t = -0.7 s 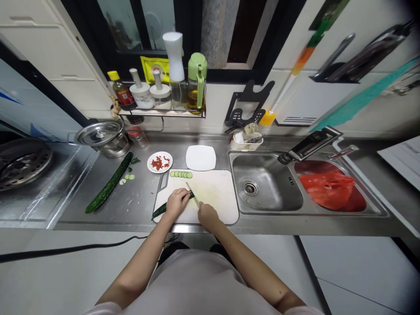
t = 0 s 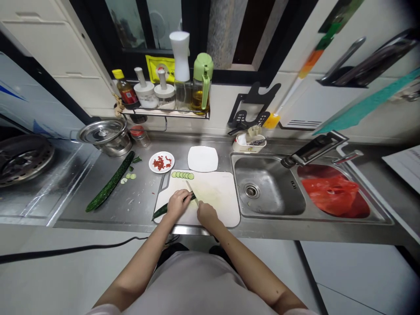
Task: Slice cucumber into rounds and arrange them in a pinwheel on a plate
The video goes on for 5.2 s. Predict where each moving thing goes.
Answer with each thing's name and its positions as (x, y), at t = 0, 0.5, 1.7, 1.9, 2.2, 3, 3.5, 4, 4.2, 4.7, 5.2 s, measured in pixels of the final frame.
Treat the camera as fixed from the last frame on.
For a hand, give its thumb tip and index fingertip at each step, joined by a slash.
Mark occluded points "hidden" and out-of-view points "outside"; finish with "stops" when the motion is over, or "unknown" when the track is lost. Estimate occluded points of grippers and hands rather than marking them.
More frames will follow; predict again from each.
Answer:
kitchen knife with black handle: (196, 200) (195, 198) (196, 199) (197, 199) (202, 203) (204, 200) (211, 205) (219, 203) (220, 202) stops
round cucumber slice: hidden hidden hidden hidden hidden (197, 190) (199, 195) (191, 182) (191, 179) (195, 177) (195, 176)
left hand: (190, 196)/(192, 195) (190, 196)/(192, 195) (190, 196)/(192, 196) (190, 196)/(191, 195) (190, 196)/(192, 195) (180, 192)/(182, 191) (196, 194)/(198, 190) (188, 182)/(189, 181) (188, 178)/(189, 177) (191, 175)/(192, 175) (191, 175)/(192, 176)
right hand: (202, 208)/(199, 207) (199, 205)/(197, 203) (199, 204)/(198, 202) (201, 207)/(200, 205) (206, 209)/(205, 207) (210, 209)/(210, 196) (213, 213)/(212, 200) (223, 212)/(222, 201) (224, 211)/(224, 201) stops

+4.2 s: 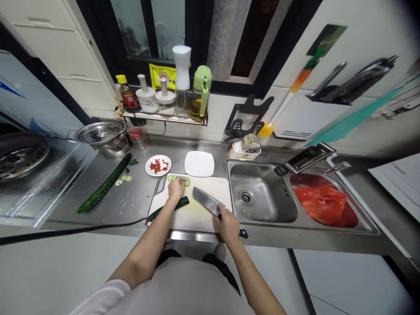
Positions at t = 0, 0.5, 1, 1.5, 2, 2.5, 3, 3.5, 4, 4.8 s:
kitchen knife with black handle: (215, 207) (214, 207) (213, 205) (212, 202) (206, 203) (196, 205) (195, 206) (194, 206) (197, 215) (194, 210)
left hand: (184, 182)/(185, 181) (187, 179)/(188, 179) (187, 179)/(188, 180) (177, 185)/(179, 183) (181, 198)/(183, 197) (184, 200)/(187, 198) stops
right hand: (218, 216)/(219, 206) (218, 215)/(218, 205) (217, 214)/(217, 204) (216, 209)/(214, 207) (208, 209)/(207, 211) (200, 212)/(200, 215) (198, 212)/(198, 214) (198, 212)/(197, 213) (201, 222)/(199, 222) (198, 216)/(196, 216)

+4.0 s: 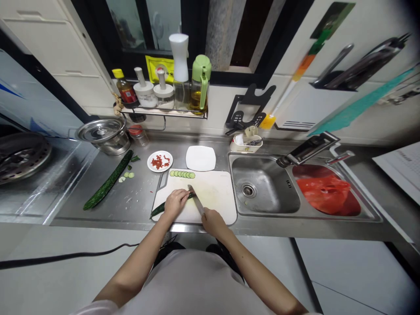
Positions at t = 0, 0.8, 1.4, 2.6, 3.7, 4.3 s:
kitchen knife with black handle: (200, 208) (197, 204) (199, 206) (192, 195) (196, 202) (191, 193)
right hand: (205, 214)/(203, 215) (202, 209)/(200, 209) (204, 214)/(202, 214) (195, 202)/(194, 200) (201, 210)/(199, 209) (194, 198)/(193, 197)

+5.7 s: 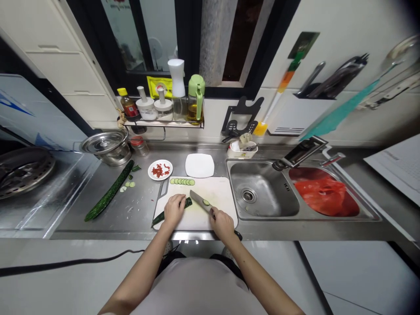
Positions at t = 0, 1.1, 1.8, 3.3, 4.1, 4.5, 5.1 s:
kitchen knife with black handle: (207, 207) (216, 210) (219, 209) (216, 203) stops
partly sliced cucumber: (170, 212) (172, 211) (172, 211) (173, 209) (145, 194) stops
round cucumber slice: (206, 202) (194, 187) (194, 182) stops
left hand: (184, 198)/(186, 196) (191, 186)/(191, 186) (192, 181)/(192, 182) (180, 210)/(181, 201) (155, 191)/(151, 185) stops
right hand: (212, 215)/(212, 210) (221, 219)/(221, 207) (223, 217)/(223, 206) (218, 210)/(219, 202) stops

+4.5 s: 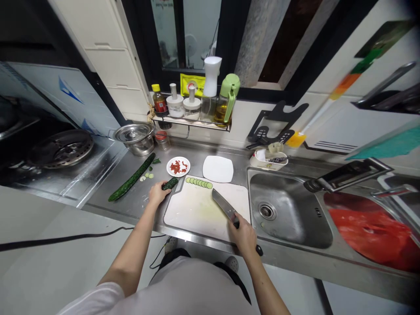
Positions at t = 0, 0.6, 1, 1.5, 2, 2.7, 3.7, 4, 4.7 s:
kitchen knife with black handle: (230, 214) (229, 214) (231, 215) (233, 215) (236, 216) (228, 220) (221, 224) stops
round cucumber slice: (210, 186) (210, 186) (210, 186) (210, 186) (210, 187) (202, 198) stops
left hand: (170, 189)/(167, 182) (170, 190)/(165, 181) (170, 187)/(163, 178) (205, 188)/(206, 183) (209, 186)/(211, 185) (199, 199)/(198, 198) (201, 203)/(199, 199) stops
right hand: (232, 221)/(234, 214) (232, 221)/(234, 213) (234, 222)/(236, 215) (236, 224)/(237, 216) (239, 225)/(241, 218) (231, 224)/(232, 218) (226, 228)/(224, 229) stops

